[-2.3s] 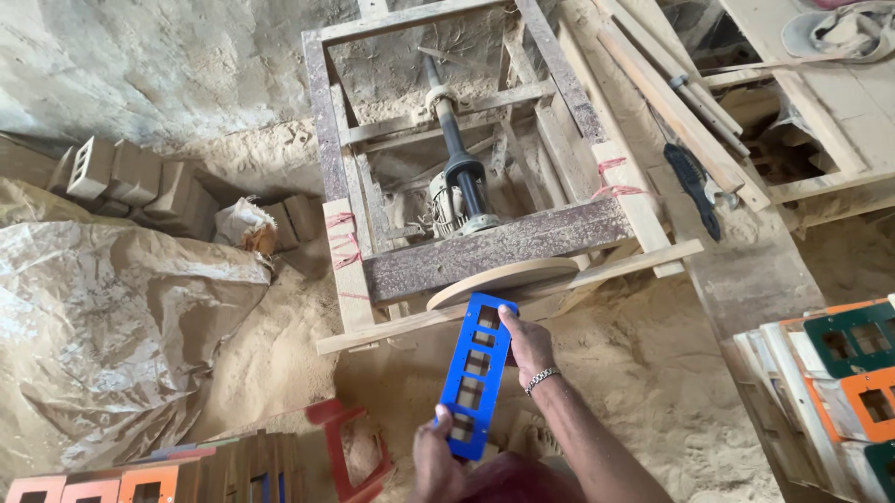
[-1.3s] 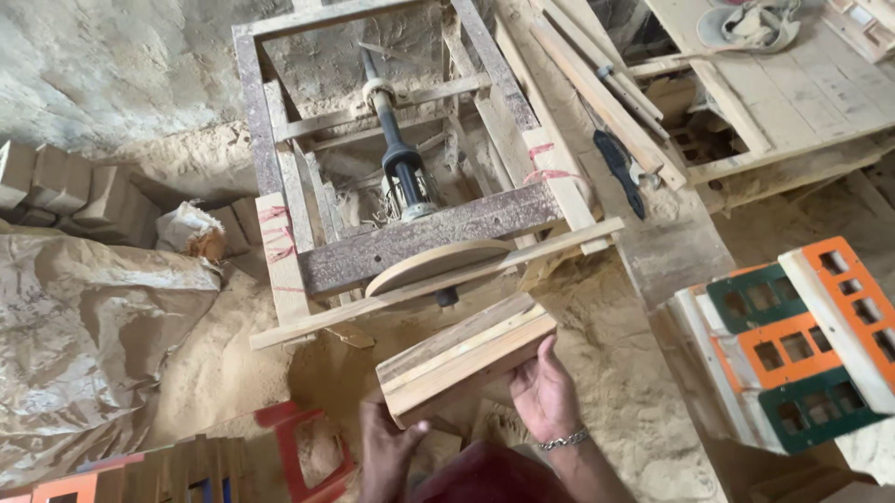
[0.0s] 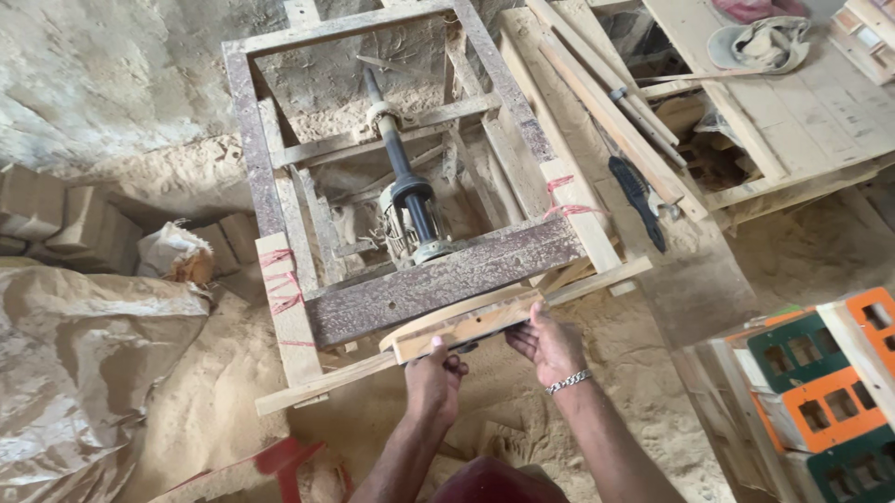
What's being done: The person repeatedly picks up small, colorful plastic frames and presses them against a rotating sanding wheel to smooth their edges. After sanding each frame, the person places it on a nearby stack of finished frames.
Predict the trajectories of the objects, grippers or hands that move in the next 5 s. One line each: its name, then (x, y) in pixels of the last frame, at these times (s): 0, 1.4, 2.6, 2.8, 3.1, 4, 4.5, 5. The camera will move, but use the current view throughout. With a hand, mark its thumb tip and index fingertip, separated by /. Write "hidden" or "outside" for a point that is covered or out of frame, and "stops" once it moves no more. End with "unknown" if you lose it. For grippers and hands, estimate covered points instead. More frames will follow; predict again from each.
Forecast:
blue-faced wooden switch frame: (466, 326) (724, 418) hidden hidden hidden (846, 359) stops
green-faced wooden switch frame: hidden hidden outside outside outside outside (425, 404) (390, 380)
left hand: (436, 341)/(443, 341) (682, 449)/(714, 463) outside outside outside outside (387, 404)/(387, 408) (359, 392)/(365, 393)
right hand: (535, 305)/(520, 314) outside/(796, 490) (575, 378)/(579, 338) (506, 455)/(497, 398) (503, 445)/(493, 402) (518, 497)/(504, 481) (493, 358)/(484, 383) (461, 337)/(457, 365)

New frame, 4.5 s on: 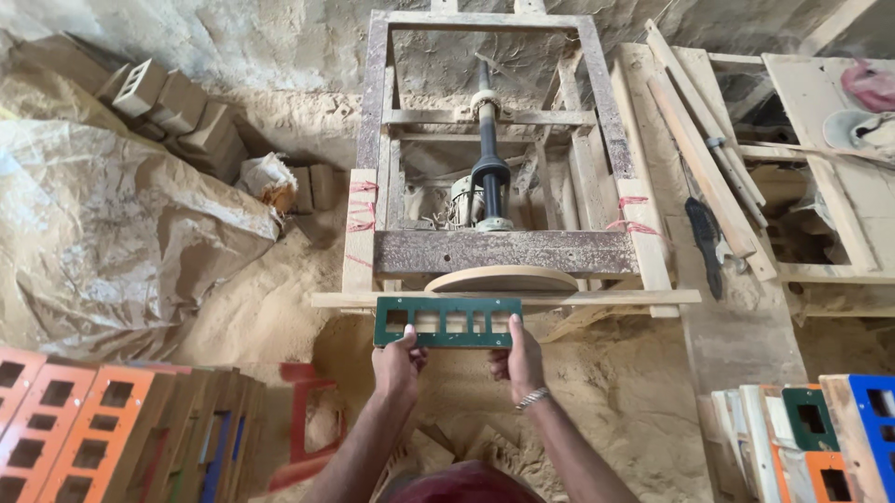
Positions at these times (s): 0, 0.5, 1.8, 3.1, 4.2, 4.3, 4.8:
green-faced wooden switch frame: (449, 321) (424, 299) (581, 307) (466, 359) (559, 356) (561, 357) (487, 404)
left hand: (409, 333)/(408, 337) (389, 317)/(393, 322) (548, 323)/(543, 328) (455, 329)/(463, 343) (547, 331)/(546, 342) (551, 328)/(548, 341) (460, 385)/(455, 369)
right hand: (516, 321)/(500, 343) (492, 299)/(480, 324) (654, 301)/(631, 322) (483, 325)/(472, 348) (576, 329)/(557, 343) (580, 328)/(560, 341) (522, 378)/(540, 346)

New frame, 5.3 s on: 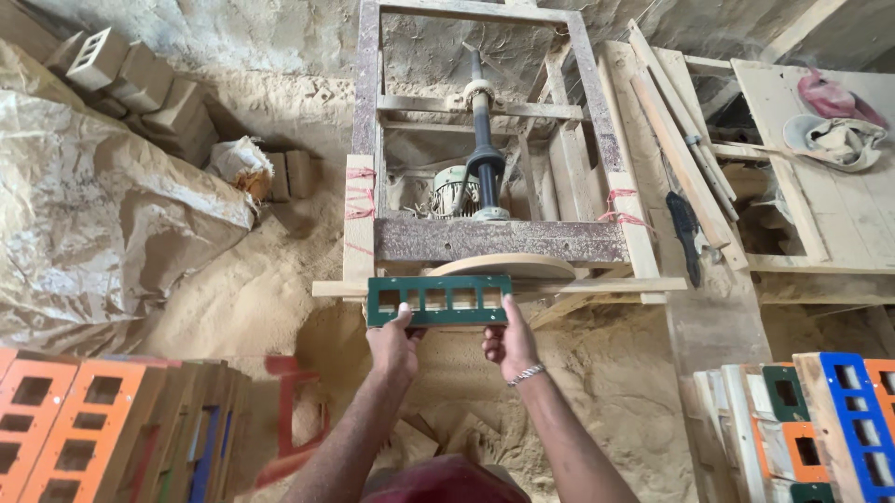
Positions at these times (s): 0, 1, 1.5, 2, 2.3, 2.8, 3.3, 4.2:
green-faced wooden switch frame: (439, 300) (519, 299) (577, 289) (541, 390) (496, 372) (483, 350) (542, 355) (548, 392)
left hand: (404, 308)/(399, 302) (492, 307)/(480, 303) (545, 308)/(543, 307) (528, 392)/(518, 360) (485, 337)/(493, 341) (466, 312)/(472, 328) (526, 318)/(528, 331) (504, 364)/(507, 354)
right hand: (506, 296)/(492, 323) (592, 294)/(581, 321) (648, 288)/(620, 310) (558, 366)/(562, 351) (512, 334)/(493, 340) (496, 307)/(480, 336) (555, 312)/(535, 329) (576, 360)/(582, 340)

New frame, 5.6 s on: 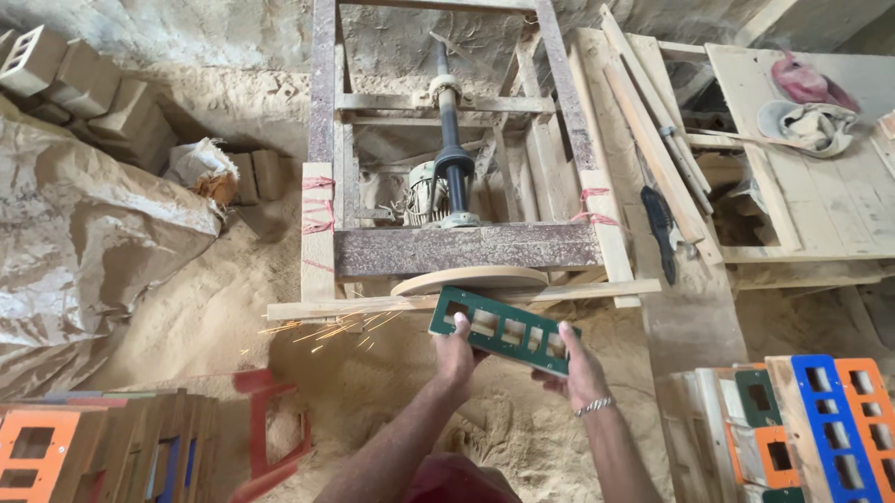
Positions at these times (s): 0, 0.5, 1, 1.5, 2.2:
green-faced wooden switch frame: (505, 333) (497, 381) (483, 408) (466, 372) (419, 342)
left hand: (460, 318)/(470, 317) (484, 355)/(480, 331) (458, 411)/(450, 380) (429, 408)/(450, 408) (363, 347)/(371, 356)
right hand: (565, 328)/(543, 350) (544, 412)/(518, 418) (524, 373)/(514, 358) (493, 307)/(492, 328) (479, 310)/(469, 318)

